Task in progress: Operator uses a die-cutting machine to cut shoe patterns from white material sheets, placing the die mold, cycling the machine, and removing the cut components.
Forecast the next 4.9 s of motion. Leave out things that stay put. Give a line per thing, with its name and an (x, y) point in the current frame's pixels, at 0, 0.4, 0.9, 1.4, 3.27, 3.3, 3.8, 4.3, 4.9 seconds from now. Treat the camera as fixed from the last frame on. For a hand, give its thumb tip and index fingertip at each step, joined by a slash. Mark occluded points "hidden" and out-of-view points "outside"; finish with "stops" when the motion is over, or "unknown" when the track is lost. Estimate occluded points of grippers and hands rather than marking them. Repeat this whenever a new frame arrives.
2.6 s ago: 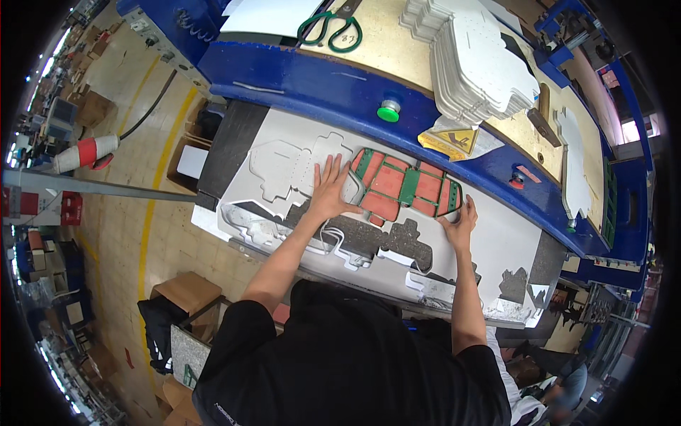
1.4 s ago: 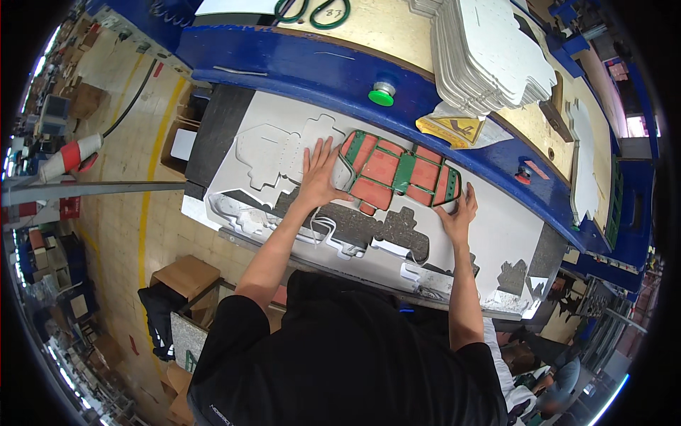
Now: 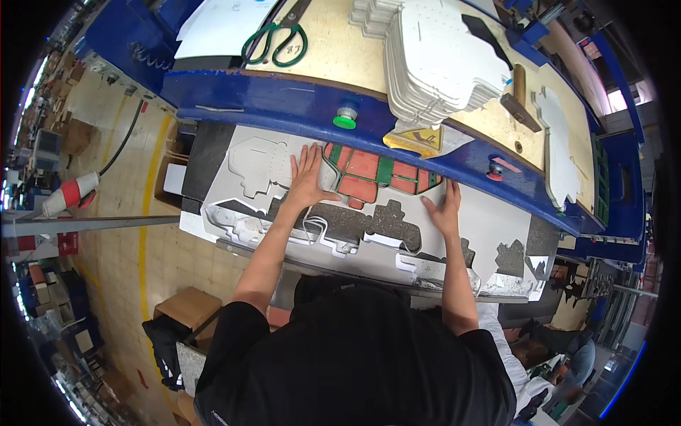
green and red cutting die: (383, 173) (364, 158) hidden hidden (380, 197) (380, 197) (488, 217) (449, 240) (447, 229)
sliding cutting table: (362, 222) (369, 197) (380, 186) (383, 180) (369, 242) stops
left hand: (338, 197)/(319, 148) (346, 230)/(340, 230) (357, 210)/(349, 212) (360, 211)/(353, 208) (331, 156)/(324, 132) (330, 156)/(324, 132) (346, 162)/(346, 155) (376, 209)/(379, 199) (394, 238)/(402, 202)
right hand: (426, 200)/(448, 178) (555, 220)/(549, 216) (523, 226)/(523, 222) (419, 242)/(431, 233) (341, 209)/(354, 163) (339, 215)/(352, 169) (523, 229)/(530, 231) (495, 248)/(470, 248) (470, 266)/(484, 240)

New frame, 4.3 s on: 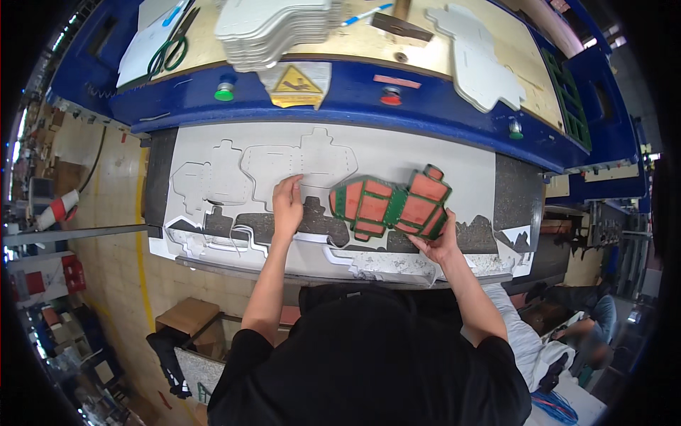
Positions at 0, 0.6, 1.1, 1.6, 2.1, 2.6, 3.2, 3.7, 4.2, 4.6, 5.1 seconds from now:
large white material sheet stack: (330, 186) (330, 186) (330, 186) (330, 186) (330, 186) (330, 186) (335, 201) (324, 210) stops
sliding cutting table: (335, 224) (335, 224) (335, 224) (335, 224) (335, 224) (335, 224) (345, 228) (346, 204) (347, 187) (351, 179) (354, 174)
left hand: (300, 187)/(303, 177) (333, 214)/(332, 176) (333, 216)/(330, 184) (331, 215)/(329, 183) (335, 218)/(331, 185) (337, 221)/(335, 190) (330, 212)/(323, 173) (353, 259)/(346, 259) (356, 251)/(348, 249) (355, 256)/(350, 244) (351, 250)/(349, 238)
right hand: (449, 206)/(421, 211) (428, 231)/(439, 201) (427, 230)/(440, 198) (429, 228)/(440, 196) (430, 231)/(443, 201) (438, 235)/(448, 207) (430, 224)/(447, 195) (519, 212)/(528, 209) (482, 242)/(488, 233) (436, 257)/(449, 248) (437, 254)/(447, 246)

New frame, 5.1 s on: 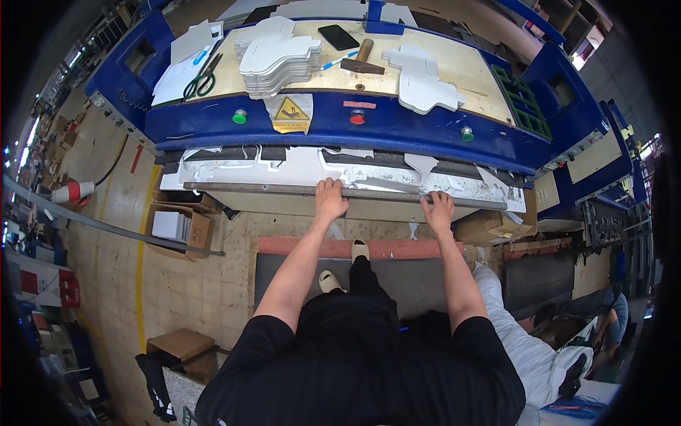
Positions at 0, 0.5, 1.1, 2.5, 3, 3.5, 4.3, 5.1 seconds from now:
green and red cutting die: (364, 146) (364, 146) (361, 155) (427, 155) (427, 148) (426, 145) (431, 141) (436, 141)
large white material sheet stack: (314, 165) (314, 165) (314, 165) (357, 156) (348, 153) (353, 143) (353, 143) (355, 152)
sliding cutting table: (346, 174) (337, 205) (352, 220) stops
left hand: (343, 200)/(341, 188) (338, 218)/(336, 215) (313, 160)/(308, 148) (397, 220)/(387, 236) (402, 221)/(396, 233) (396, 181)/(383, 160) (401, 173)/(394, 151) (379, 203)/(370, 208)
right hand: (421, 201)/(429, 195) (433, 200)/(435, 199) (338, 185)/(335, 154) (424, 187)/(418, 157) (434, 168)/(413, 147) (434, 168)/(437, 162) (438, 162)/(438, 155) (453, 176)/(460, 177)

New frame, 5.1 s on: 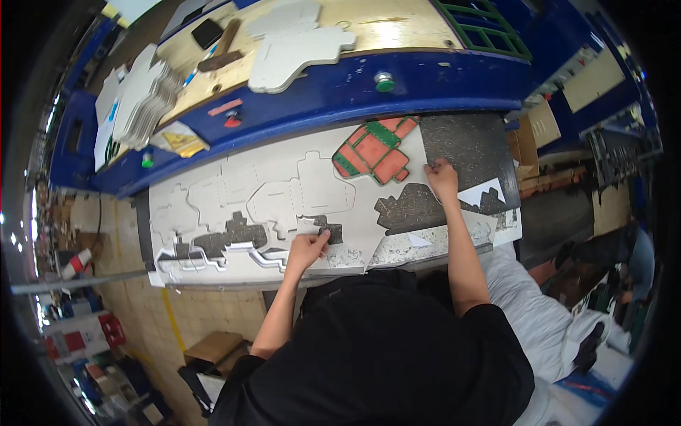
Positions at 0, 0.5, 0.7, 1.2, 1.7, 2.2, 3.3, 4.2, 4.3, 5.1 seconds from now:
green and red cutting die: (378, 145) (378, 145) (378, 145) (378, 145) (389, 159) (395, 158) (409, 155) (412, 154) (411, 151) (376, 139)
large white material sheet stack: (277, 190) (267, 201) (271, 199) (284, 199) (279, 192) stops
left hand: (327, 232)/(321, 235) (357, 234)/(357, 239) (359, 244)/(358, 249) (340, 251)/(332, 250) (362, 211)/(348, 181) (363, 210)/(346, 183) (357, 211)/(340, 184) (354, 213)/(334, 184) (359, 213)/(340, 183) (356, 211)/(342, 189)
right hand: (426, 165)/(437, 162) (420, 159)/(429, 164) (426, 171)/(433, 174) (420, 176)/(430, 173) (410, 150)/(424, 138) (407, 151)/(422, 140) (406, 153)/(420, 141) (401, 153)/(414, 143) (408, 153)/(417, 144) (415, 149)/(426, 142)

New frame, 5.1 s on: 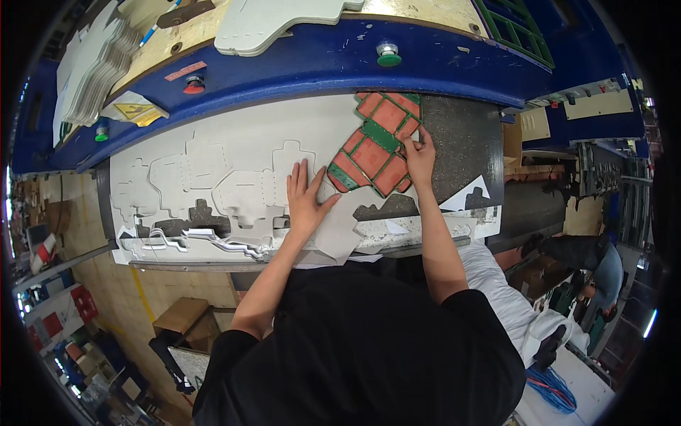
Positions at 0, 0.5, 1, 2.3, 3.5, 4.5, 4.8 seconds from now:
green and red cutting die: (379, 140) (386, 133) (386, 133) hidden (382, 150) (463, 163) (464, 160)
large white material sheet stack: (250, 170) (250, 170) (250, 170) (250, 170) (250, 170) (250, 170) (263, 161)
sliding cutting table: (298, 208) (300, 205) (296, 148) (294, 140) (300, 197) stops
left hand: (335, 195)/(322, 171) (318, 244)/(306, 243) (309, 170)/(296, 183) (307, 162)/(296, 171) (345, 204)/(323, 159) (363, 198)/(369, 200) (358, 199)/(362, 203)
right hand: (406, 134)/(418, 127) (420, 123)/(420, 122) (389, 72)/(405, 87) (382, 159)/(387, 163) (399, 205)/(366, 174) (444, 169)/(472, 140) (411, 170)/(418, 166)

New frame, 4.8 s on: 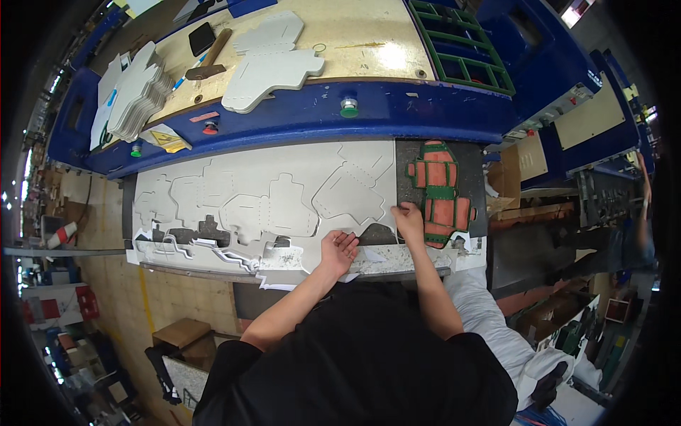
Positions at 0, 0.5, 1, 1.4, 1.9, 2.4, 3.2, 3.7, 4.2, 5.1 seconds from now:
large white material sheet stack: (261, 192) (261, 197) (260, 199) (262, 205) (264, 199) (262, 199) (263, 198) (264, 202) (233, 206) (233, 206)
bunch of white cut pattern pieces: (355, 187) (355, 187) (355, 187) (355, 187) (349, 186) (349, 189) (346, 190) (357, 184) (295, 186) (291, 208)
left hand: (340, 229)/(345, 234) (338, 234)/(345, 241) (329, 196)/(316, 187) (321, 195)/(311, 186) (311, 199)/(310, 192) (312, 202)/(311, 194) (307, 202)/(306, 195) (341, 191)/(322, 179) (283, 196)/(279, 193) (278, 218)/(282, 223)
right hand: (392, 205)/(402, 202) (374, 200)/(370, 200) (373, 201)/(374, 194) (383, 191)/(379, 193) (386, 199)/(383, 203) (388, 200)/(383, 204) (385, 204)/(382, 212) (377, 211)/(375, 200) (401, 205)/(403, 192) (339, 227)/(336, 211)

